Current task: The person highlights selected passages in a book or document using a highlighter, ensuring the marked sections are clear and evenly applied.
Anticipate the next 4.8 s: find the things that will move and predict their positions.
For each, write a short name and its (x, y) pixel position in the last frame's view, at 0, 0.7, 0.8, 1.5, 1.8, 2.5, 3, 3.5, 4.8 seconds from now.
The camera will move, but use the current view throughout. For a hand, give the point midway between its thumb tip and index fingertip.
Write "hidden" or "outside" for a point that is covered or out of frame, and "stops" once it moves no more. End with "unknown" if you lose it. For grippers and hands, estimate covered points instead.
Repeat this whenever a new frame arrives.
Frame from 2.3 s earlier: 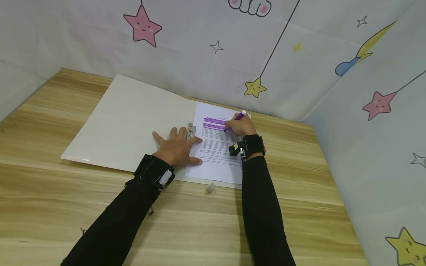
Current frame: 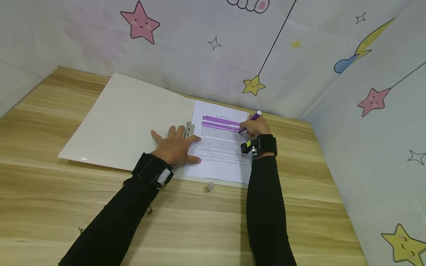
purple highlighter: (250, 122) (254, 122) (254, 122) (219, 114) (216, 118) (216, 118) (216, 119) (219, 119) (224, 120)
right hand: (240, 127) (244, 128) (244, 128) (208, 118) (204, 122) (203, 124) (204, 124) (207, 124) (213, 125)

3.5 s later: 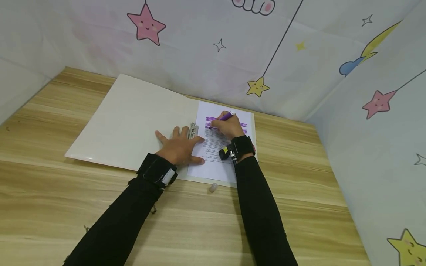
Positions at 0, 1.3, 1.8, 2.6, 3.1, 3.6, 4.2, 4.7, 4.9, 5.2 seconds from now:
purple highlighter: (223, 120) (228, 120) (231, 120) (236, 120) (239, 120) (242, 121) (246, 121) (250, 122) (251, 122) (253, 123)
right hand: (211, 125) (218, 126) (220, 126) (225, 126) (229, 127) (232, 127) (235, 128) (239, 128) stops

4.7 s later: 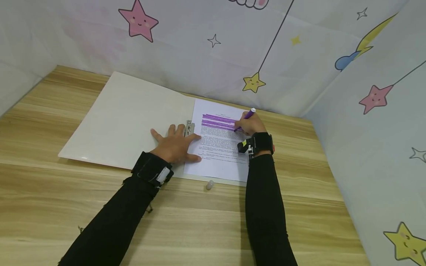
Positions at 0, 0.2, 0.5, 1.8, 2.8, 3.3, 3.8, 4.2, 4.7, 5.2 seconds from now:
purple highlighter: (246, 119) (247, 119) (249, 120) (255, 120) (215, 117) (215, 117) (216, 117) (218, 117) (221, 118) (224, 117)
right hand: (235, 126) (236, 126) (238, 126) (244, 126) (203, 122) (203, 123) (204, 123) (207, 123) (209, 123) (212, 124)

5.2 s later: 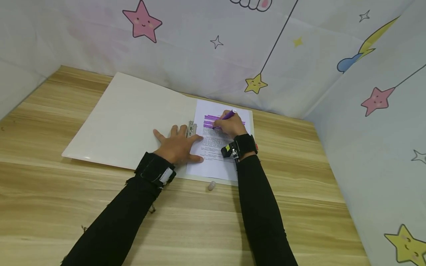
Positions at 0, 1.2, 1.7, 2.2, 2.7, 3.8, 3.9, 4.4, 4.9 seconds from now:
purple highlighter: (226, 118) (231, 118) (233, 119) (236, 118) (239, 119) (246, 119) (247, 119) (251, 120) (255, 121)
right hand: (214, 124) (221, 125) (223, 125) (226, 125) (228, 126) (236, 126) (237, 126) (240, 127) (244, 127)

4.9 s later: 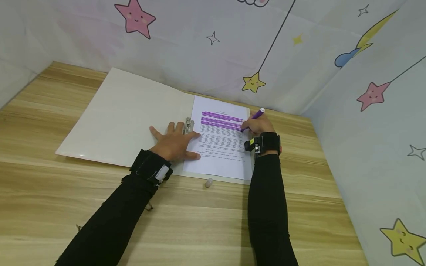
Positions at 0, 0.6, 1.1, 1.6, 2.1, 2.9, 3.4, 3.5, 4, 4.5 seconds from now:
purple highlighter: (253, 120) (259, 118) (220, 112) (216, 115) (214, 116) (215, 116) (218, 116) (219, 116) (221, 117) (224, 118)
right hand: (242, 126) (244, 123) (208, 117) (203, 119) (203, 121) (204, 122) (206, 122) (207, 122) (210, 123) (214, 124)

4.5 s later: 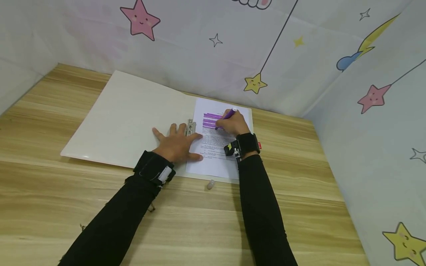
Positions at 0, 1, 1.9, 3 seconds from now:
purple highlighter: (226, 118) (235, 119) (244, 121) hidden
right hand: (216, 125) (225, 126) (234, 129) unknown

